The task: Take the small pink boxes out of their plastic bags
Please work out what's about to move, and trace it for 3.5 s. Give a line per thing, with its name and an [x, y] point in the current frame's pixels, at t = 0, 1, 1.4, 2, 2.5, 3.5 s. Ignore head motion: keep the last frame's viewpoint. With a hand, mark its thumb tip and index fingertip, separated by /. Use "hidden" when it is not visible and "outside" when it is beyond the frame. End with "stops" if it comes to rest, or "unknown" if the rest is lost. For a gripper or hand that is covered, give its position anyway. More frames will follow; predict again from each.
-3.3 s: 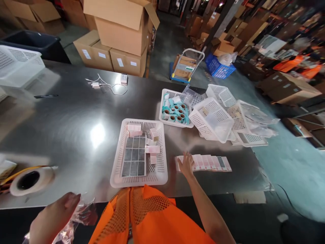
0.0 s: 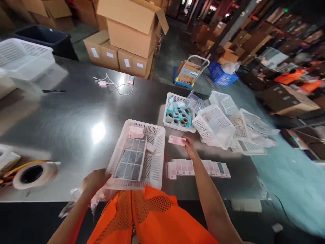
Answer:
white perforated plastic basket: [138, 155] [128, 154] [123, 154] [120, 152] [120, 153] hidden
crumpled clear plastic bags: [87, 199] [72, 197] [71, 198] [69, 197] [70, 199] hidden
small pink box: [177, 140] [174, 161] [173, 170] [173, 170] [173, 170] hidden
small pink box: [136, 129] [124, 128] [157, 138] [160, 158] [161, 155] [160, 165]
left hand: [110, 173]/[107, 177] [93, 173]/[92, 175] [92, 172]/[89, 175] [91, 171]/[85, 169] [91, 170]/[86, 173] unknown
right hand: [180, 138]/[179, 137] [125, 125]/[127, 123] [158, 132]/[157, 133] [156, 153]/[155, 151] [159, 147]/[160, 146] [165, 181]/[155, 168]

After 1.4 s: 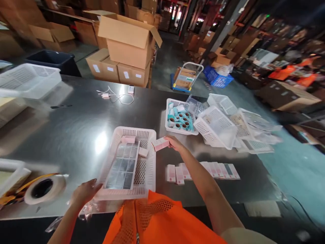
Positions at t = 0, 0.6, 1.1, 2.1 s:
small pink box: [161, 144] [166, 165] [166, 161] [167, 172]
left hand: [100, 183]/[97, 186] [99, 182]/[93, 181] [99, 181]/[94, 185] unknown
right hand: [162, 137]/[161, 138] [162, 159]/[161, 157] [164, 153]/[165, 152] [173, 187]/[162, 175]

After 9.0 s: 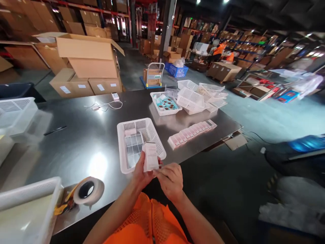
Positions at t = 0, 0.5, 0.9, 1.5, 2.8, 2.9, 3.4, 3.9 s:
small pink box: [150, 157] [167, 137] [173, 128] [167, 127] [155, 123] [157, 121] [163, 123] [163, 113]
small clear plastic bag: [150, 157] [167, 137] [173, 128] [166, 127] [155, 123] [157, 121] [164, 122] [163, 113]
right hand: [157, 174]/[152, 172] [172, 133]/[171, 124] [181, 128]/[178, 127] [176, 128]/[175, 130] [166, 123]/[165, 126] [168, 122]/[166, 125] [172, 120]/[174, 126] [171, 117]/[170, 115]

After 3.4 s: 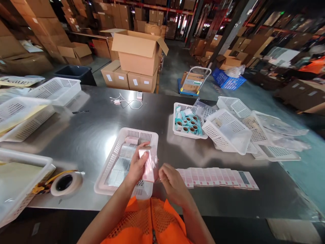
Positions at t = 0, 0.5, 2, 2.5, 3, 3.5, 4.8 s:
small pink box: [147, 165] [152, 149] [153, 156] [146, 162] [150, 166] [150, 165] [147, 150]
small clear plastic bag: [149, 164] [152, 151] [151, 156] [147, 161] [152, 164] [151, 162] [148, 153]
left hand: [147, 150]/[147, 142] [147, 165]/[144, 144] [134, 150]/[150, 151] [139, 157]/[139, 142] [137, 153]/[139, 156] unknown
right hand: [162, 168]/[161, 177] [162, 163]/[160, 160] [159, 157]/[160, 140] [162, 162]/[164, 165] [171, 159]/[170, 164] [157, 151]/[153, 149] [157, 175]/[154, 178]

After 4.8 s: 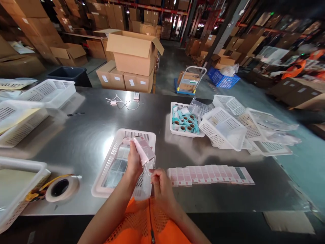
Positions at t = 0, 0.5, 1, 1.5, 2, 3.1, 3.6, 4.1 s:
small pink box: [144, 150] [152, 173] [165, 172] [155, 178] stops
small clear plastic bag: [145, 153] [136, 158] hidden hidden hidden hidden hidden hidden
gray label sheet with grid pattern: [117, 167] [117, 167] [117, 167] [117, 167] [117, 161] [82, 150] [106, 154] [122, 158]
small pink box in clear bag: hidden hidden hidden hidden hidden [123, 148] [126, 150] [152, 143]
left hand: [133, 138]/[145, 140] [126, 147]/[134, 151] [116, 164]/[114, 162] [119, 212]/[123, 207] [124, 187]/[122, 172] [65, 171]/[63, 173] [106, 182]/[115, 180] [126, 178]/[125, 175]
right hand: [155, 175]/[152, 178] [156, 173]/[153, 175] [165, 159]/[166, 158] [138, 142]/[139, 139] [130, 133]/[133, 133] [139, 158]/[139, 153] [127, 146]/[130, 144] [150, 147]/[159, 137]

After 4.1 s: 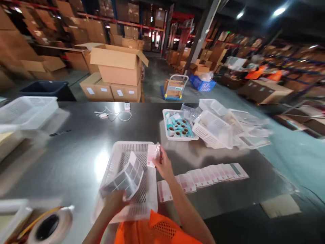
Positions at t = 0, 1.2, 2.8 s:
small pink box in clear bag: [153, 155] [144, 214] [139, 181]
right hand: [152, 160]/[159, 148] [156, 195]/[151, 187] [158, 182]/[160, 180]

